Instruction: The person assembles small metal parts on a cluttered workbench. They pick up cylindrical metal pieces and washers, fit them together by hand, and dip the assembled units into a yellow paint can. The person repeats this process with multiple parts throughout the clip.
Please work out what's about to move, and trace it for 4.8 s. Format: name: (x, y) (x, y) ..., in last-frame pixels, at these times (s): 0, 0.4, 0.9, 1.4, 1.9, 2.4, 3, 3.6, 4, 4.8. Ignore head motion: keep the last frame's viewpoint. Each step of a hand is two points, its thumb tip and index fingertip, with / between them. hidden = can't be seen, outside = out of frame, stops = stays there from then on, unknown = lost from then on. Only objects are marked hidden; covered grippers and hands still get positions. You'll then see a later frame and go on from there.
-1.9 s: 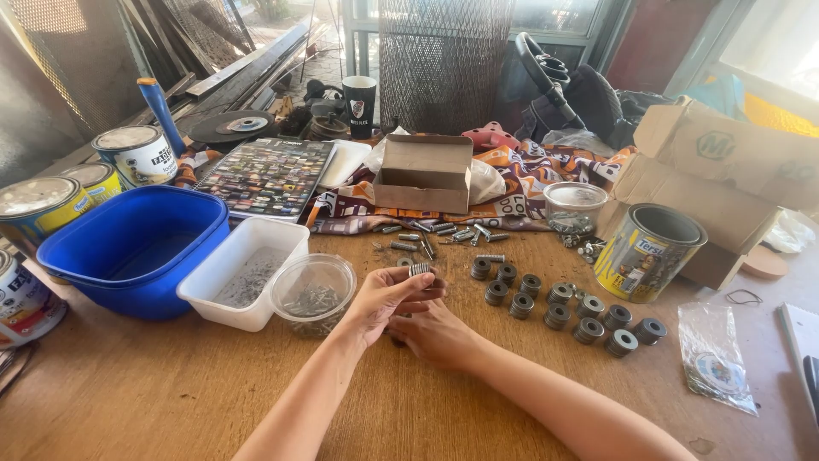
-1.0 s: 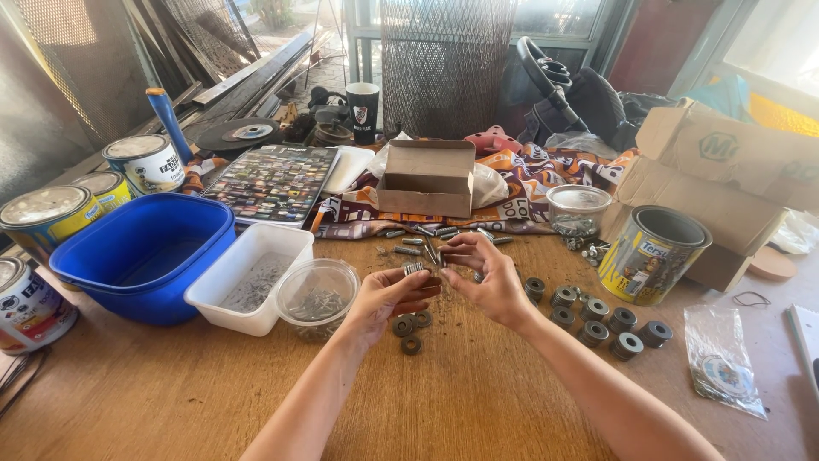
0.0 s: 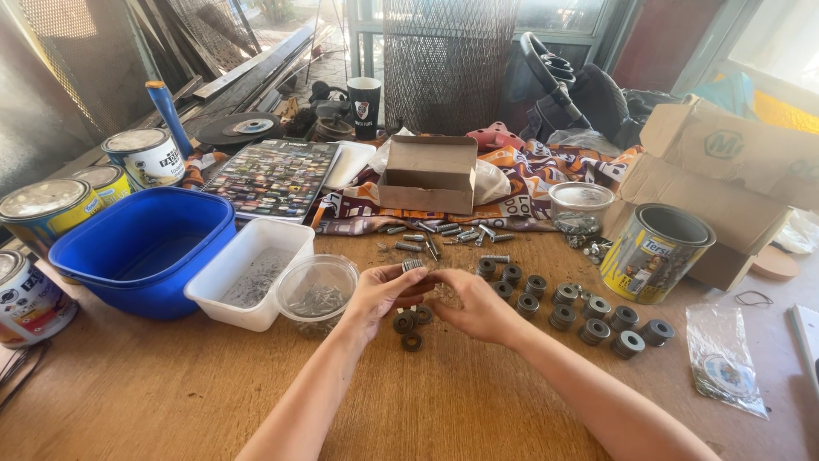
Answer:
first stack of metal washers: (413, 266) (415, 267) (409, 265) (418, 269) (428, 279) (442, 289) (475, 265) (464, 292) (462, 296) hidden
dark metal washer: (404, 323) (405, 321) (443, 283) (432, 269) hidden hidden hidden hidden hidden hidden
left hand: (430, 270)/(426, 270) (428, 273)/(426, 271) (424, 267)/(425, 267) (429, 271)/(432, 274) (434, 275)/(439, 284) (441, 282)/(451, 293) (410, 257)/(430, 277) (400, 251)/(415, 266) (379, 241)/(396, 254) (398, 263)/(403, 271)
right hand: (428, 303)/(423, 280) (406, 328)/(400, 323) (437, 298)/(438, 281) (436, 287)/(433, 248) (434, 299)/(422, 267) (433, 309)/(422, 280) (471, 282)/(456, 258) (471, 301)/(454, 295) (469, 300)/(453, 298) (417, 290)/(413, 283)

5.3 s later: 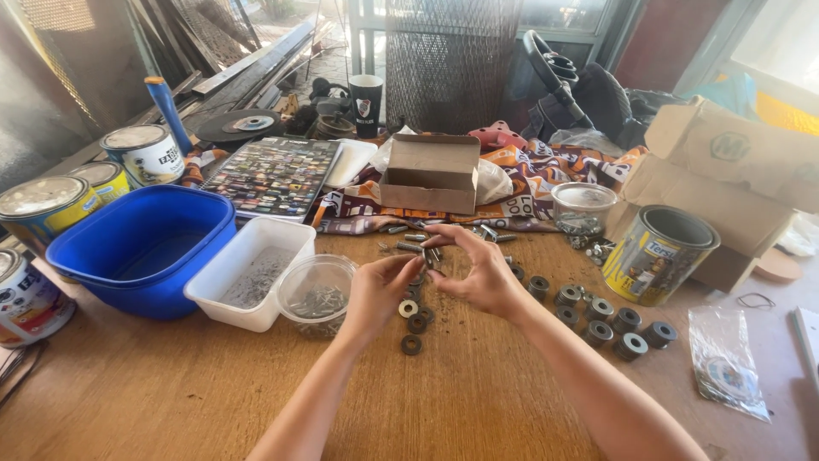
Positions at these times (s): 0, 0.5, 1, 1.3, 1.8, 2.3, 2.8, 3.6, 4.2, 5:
shiny metal washer: (407, 309) (407, 309) (407, 309) (407, 309) (407, 309) (407, 309) (407, 309) (417, 306) (439, 256) hidden
dark metal washer: (416, 324) (416, 324) (420, 322) (423, 318) (440, 263) hidden hidden hidden hidden hidden
left hand: (426, 257)/(424, 254) (433, 275)/(430, 260) (432, 273)/(422, 249) (431, 270)/(419, 250) (437, 270)/(427, 257) (440, 271)/(432, 263) (435, 267)/(428, 253) (432, 270)/(429, 257) (430, 260)/(430, 255) (435, 274)/(429, 261)
right hand: (429, 282)/(423, 231) (432, 287)/(431, 232) (413, 332)/(428, 317) (414, 333)/(432, 322) (443, 281)/(435, 249) (437, 288)/(429, 255) (435, 295)/(428, 281) (416, 323)/(421, 312) (440, 274)/(436, 247) (429, 287)/(425, 255)

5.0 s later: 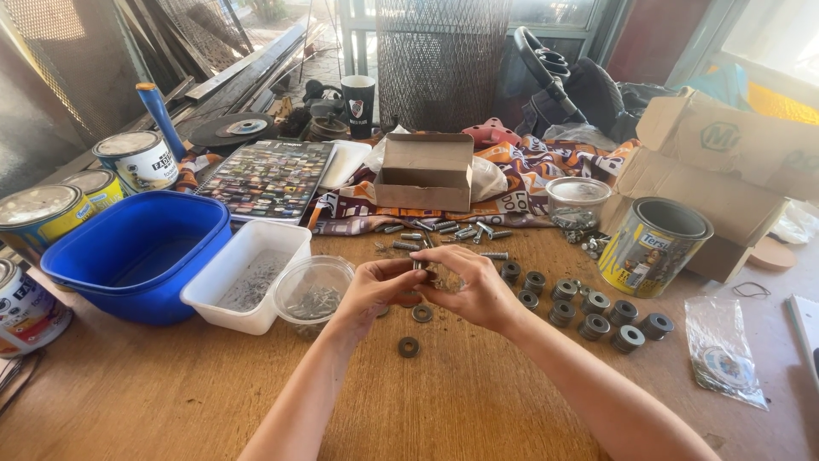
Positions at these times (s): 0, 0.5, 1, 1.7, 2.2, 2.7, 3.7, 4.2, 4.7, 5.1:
grey metal washer: (422, 312) (420, 312) (426, 297) (426, 266) hidden hidden hidden hidden hidden hidden
right hand: (420, 288)/(414, 256) (420, 323)/(420, 314) (418, 316)/(424, 312) (425, 289)/(421, 240) (418, 295)/(416, 252) (409, 311)/(416, 298) (419, 276)/(429, 234) (429, 262)/(421, 263) (416, 290)/(422, 287) (420, 291)/(425, 286)

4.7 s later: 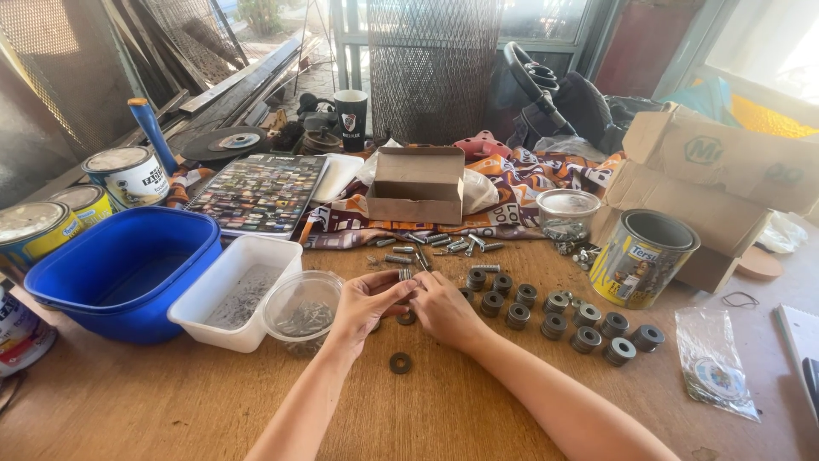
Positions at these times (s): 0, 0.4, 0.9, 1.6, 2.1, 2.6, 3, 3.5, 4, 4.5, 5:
left hand: (415, 283)/(406, 274) (414, 287)/(406, 276) (416, 287)/(408, 277) (417, 288)/(407, 278) (418, 290)/(407, 280) (427, 298)/(408, 278) (426, 297)/(407, 280) (420, 288)/(414, 284) stops
right hand: (410, 301)/(416, 298) (415, 302)/(419, 297) (418, 301)/(425, 300) (415, 315)/(419, 299) (420, 317)/(420, 301) (420, 287)/(420, 276) (425, 295)/(414, 278) (412, 307)/(405, 266) (415, 312)/(404, 273) (401, 329)/(404, 319) (400, 336)/(409, 324)

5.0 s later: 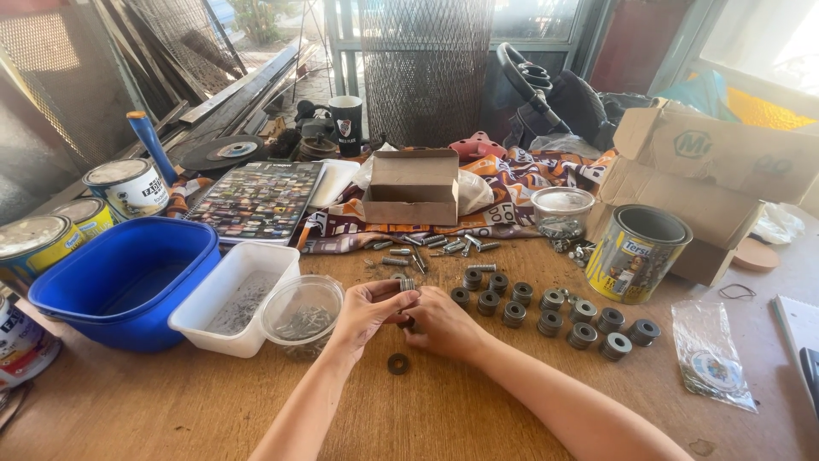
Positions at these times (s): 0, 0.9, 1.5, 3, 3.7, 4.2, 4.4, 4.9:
grey metal washer: (407, 324) (417, 277) hidden hidden hidden hidden hidden hidden
right hand: (400, 336)/(408, 324) (413, 291)/(421, 257) (408, 305)/(405, 261) (403, 312)/(408, 304) (406, 310)/(412, 303) (411, 317)/(418, 313) (413, 290)/(415, 284) (416, 297)/(408, 248)

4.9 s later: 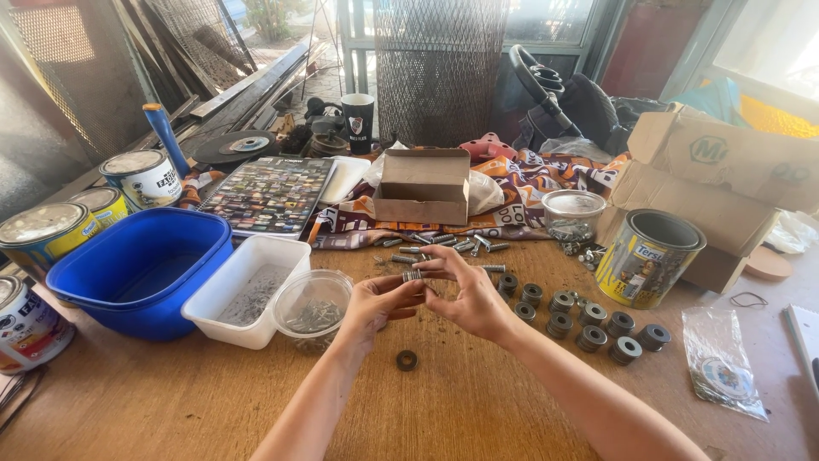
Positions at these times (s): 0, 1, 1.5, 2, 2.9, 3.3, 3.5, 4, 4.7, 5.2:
dark metal washer: (406, 360) (406, 360) (406, 360) (406, 360) (406, 360) (406, 360) (406, 360) (402, 363) (417, 351) (429, 283)
right hand: (425, 297)/(419, 248) (414, 309)/(403, 276) (417, 278)/(412, 269) (406, 285)/(407, 283) (426, 305)/(422, 272) (429, 307)/(421, 273) (444, 308)/(431, 285) (396, 373)/(398, 363) (418, 367)/(403, 339) (429, 302)/(425, 273)

